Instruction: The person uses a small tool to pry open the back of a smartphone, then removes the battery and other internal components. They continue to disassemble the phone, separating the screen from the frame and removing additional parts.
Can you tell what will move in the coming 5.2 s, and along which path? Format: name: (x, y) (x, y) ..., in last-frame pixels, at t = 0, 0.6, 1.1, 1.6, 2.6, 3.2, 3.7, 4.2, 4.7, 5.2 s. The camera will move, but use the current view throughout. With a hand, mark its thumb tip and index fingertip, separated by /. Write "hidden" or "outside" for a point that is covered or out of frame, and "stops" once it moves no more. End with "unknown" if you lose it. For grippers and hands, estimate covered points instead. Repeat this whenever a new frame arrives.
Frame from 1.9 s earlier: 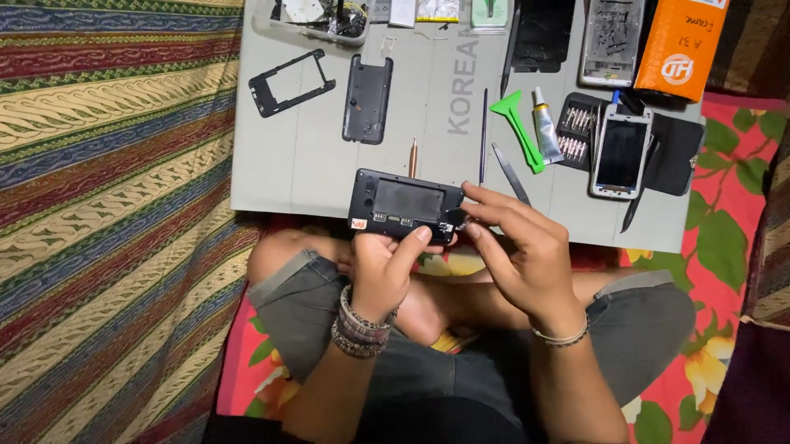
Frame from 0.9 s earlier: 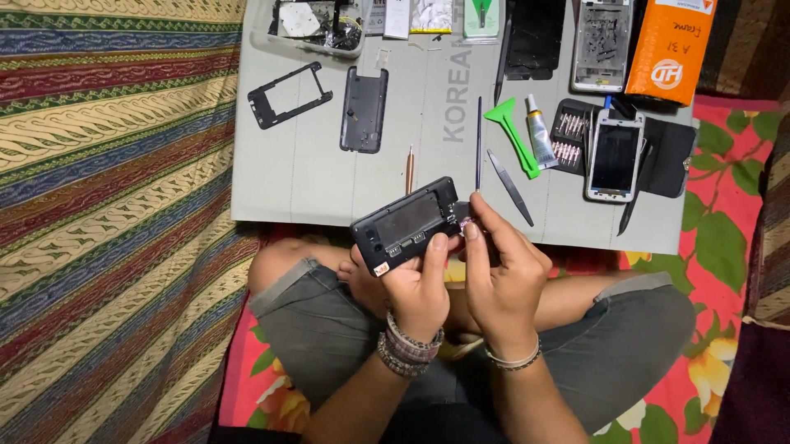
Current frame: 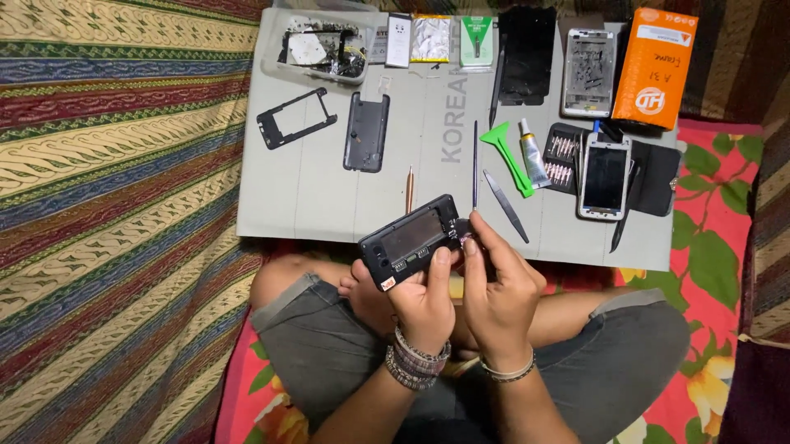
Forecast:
black opened smartphone: (411, 241) (407, 238) (409, 240) (408, 239) (397, 229) (404, 233) (404, 237) (411, 244) (419, 246) (418, 248)
left hand: (450, 249)/(448, 234) (447, 243)/(436, 227) (445, 252)/(432, 232) (451, 254)/(401, 238) (424, 240)/(417, 227) (431, 252)/(427, 241) (434, 251)/(420, 233) (437, 253)/(389, 246) (451, 251)/(412, 260) (437, 254)/(425, 248)
right hand: (470, 239)/(468, 212) (467, 234)/(464, 208) (472, 236)/(473, 211) (471, 234)/(471, 211) (463, 224)/(453, 205) (475, 233)/(461, 221) (472, 242)/(460, 226) (471, 241)/(460, 227) (472, 238)/(460, 223) (466, 237)/(459, 220)

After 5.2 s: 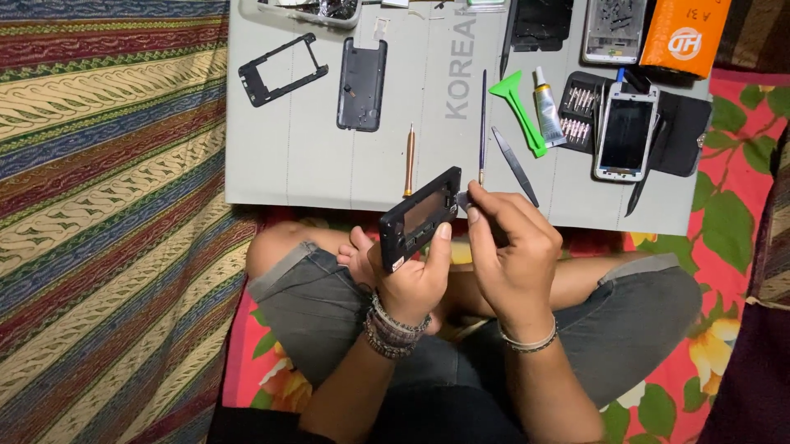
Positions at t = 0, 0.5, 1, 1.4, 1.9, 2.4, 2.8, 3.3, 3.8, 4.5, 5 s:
black opened smartphone: (420, 218) (406, 201) (430, 214) (440, 233) (435, 214) (433, 214) (426, 207) (425, 201) (422, 202) (422, 206) (418, 200)
flat metal pry tool: (469, 206) (476, 205) (492, 205) (507, 206) (481, 225) (472, 223) (450, 213) (446, 220) (445, 220) (446, 218) (444, 212)
left hand: (441, 226)/(427, 218) (435, 217)/(439, 209) (386, 235)/(422, 198) (438, 216)/(444, 180) (423, 202)/(430, 167) (396, 205)/(423, 154) (394, 212)/(406, 155) (403, 217)/(412, 158) (404, 219)/(408, 159) (408, 222)/(415, 161) (403, 215)/(410, 156)
right hand: (474, 207)/(466, 188) (484, 204)/(478, 175) (476, 204)/(473, 180) (457, 210)/(471, 161) (462, 230)/(489, 213) (451, 220)/(449, 199) (441, 213)/(427, 197) stops

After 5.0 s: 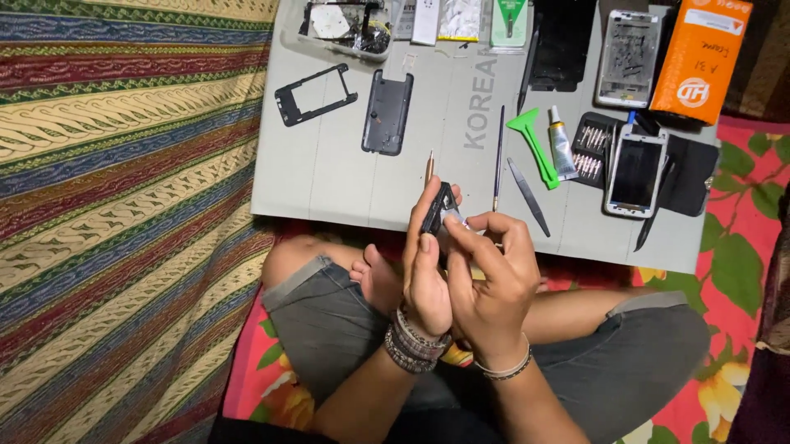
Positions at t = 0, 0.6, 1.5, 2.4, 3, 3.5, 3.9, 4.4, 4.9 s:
black opened smartphone: (439, 220) (443, 219) (446, 252) (447, 251) (445, 252) (446, 250) (447, 256) (444, 260) (403, 248)
flat metal pry tool: (464, 232) (463, 220) (492, 233) (491, 224) (487, 218) (484, 212) (492, 216) (501, 220) (479, 207)
left hand: (425, 233)/(433, 179) (434, 233)/(445, 177) (414, 213)/(458, 182) (427, 217)/(458, 184) (420, 214)/(456, 188) (422, 211)/(457, 184) (428, 217)/(462, 190) (419, 219)/(461, 195) (367, 214)/(417, 195)
right hand: (460, 233)/(444, 216) (465, 231)/(452, 213) (483, 230)/(469, 208) (481, 220)/(471, 208) (481, 214)/(463, 204) (495, 204)/(473, 201) (488, 208)/(466, 205) (488, 216)/(478, 203) (480, 214)/(471, 203)

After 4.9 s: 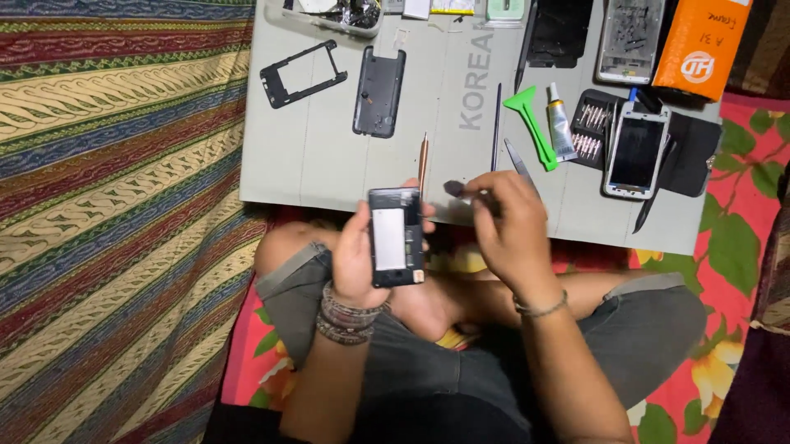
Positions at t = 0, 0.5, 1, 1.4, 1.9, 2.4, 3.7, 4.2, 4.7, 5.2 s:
black opened smartphone: (396, 237) (381, 235) (395, 232) (413, 234) (428, 241) (432, 245) (430, 247) (440, 249) (428, 246) (429, 247)
flat metal pry tool: (475, 194) (465, 153) stops
thin blue paintbrush: (495, 136) (506, 118) (495, 126) (484, 149) (597, 223) (541, 246) (556, 277) (540, 279) (516, 254) (522, 258)
left hand: (359, 201)/(411, 181) (343, 206)/(388, 179) (360, 202)/(407, 176) (374, 200)/(430, 175) (397, 209)/(445, 185) (410, 221)/(445, 192) (398, 208)/(449, 188) (409, 215)/(450, 192) (403, 214)/(438, 188) (406, 207)/(427, 185)
right hand: (476, 201)/(467, 189) (488, 172)/(496, 154) (510, 164)/(512, 154) (515, 162)/(512, 155) (536, 197)/(553, 205) (468, 219)/(472, 221) (493, 240)/(486, 233) (486, 235)/(485, 226) (478, 229)/(472, 221) (467, 225)/(452, 218)

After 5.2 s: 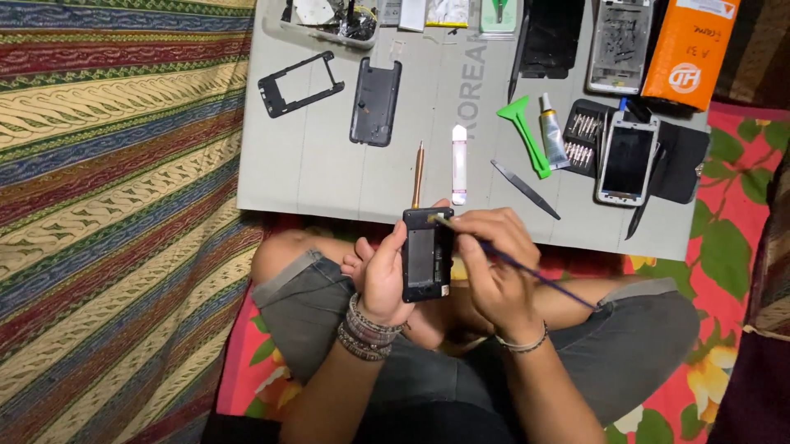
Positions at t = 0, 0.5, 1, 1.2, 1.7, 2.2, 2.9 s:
black opened smartphone: (427, 254) (420, 245) (421, 239) (425, 236) (431, 238) (432, 234) (441, 246)
thin blue paintbrush: (518, 265) (532, 226) (517, 140) (500, 143) stops
metal tweezers: (604, 141) (604, 141) (604, 141) (604, 141) (619, 117) (648, 126) (476, 222)
left hand: (405, 214)/(425, 192) (388, 212)/(428, 193) (392, 208)/(431, 190) (399, 205)/(441, 187) (403, 204)/(444, 186) (399, 197)/(445, 176) (405, 210)/(455, 183)
right hand: (464, 232)/(450, 225) (502, 225)/(496, 195) (525, 157)/(555, 124) (600, 140)/(614, 139) (592, 129)/(611, 129) (679, 98)/(680, 110) (477, 229)/(481, 215)

